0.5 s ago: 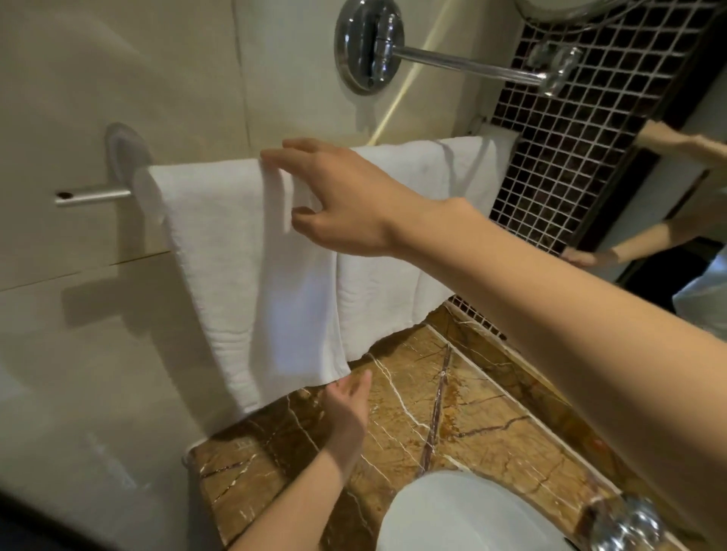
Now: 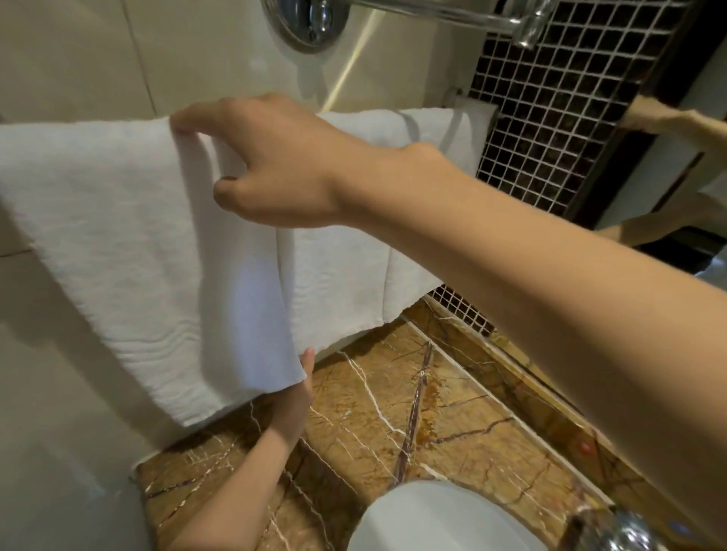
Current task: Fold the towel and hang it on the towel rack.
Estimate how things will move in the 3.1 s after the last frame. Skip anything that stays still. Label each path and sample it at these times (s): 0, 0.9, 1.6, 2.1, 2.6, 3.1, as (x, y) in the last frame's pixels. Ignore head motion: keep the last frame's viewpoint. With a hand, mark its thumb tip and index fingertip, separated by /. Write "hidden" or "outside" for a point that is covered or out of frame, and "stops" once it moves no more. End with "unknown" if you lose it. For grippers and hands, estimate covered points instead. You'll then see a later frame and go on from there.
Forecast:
white folded towel: (337, 256) (339, 259) (340, 254) (331, 234) stops
left hand: (311, 349)/(306, 364) (335, 389)/(335, 407) (320, 378)/(329, 399) (328, 367)/(329, 375) (372, 376)/(372, 370) (361, 313)/(365, 314)
right hand: (221, 169)/(180, 121) (216, 168)/(180, 132) (220, 167)/(188, 130) (369, 172)/(349, 106) (405, 171)/(387, 117) (340, 194)/(323, 111)

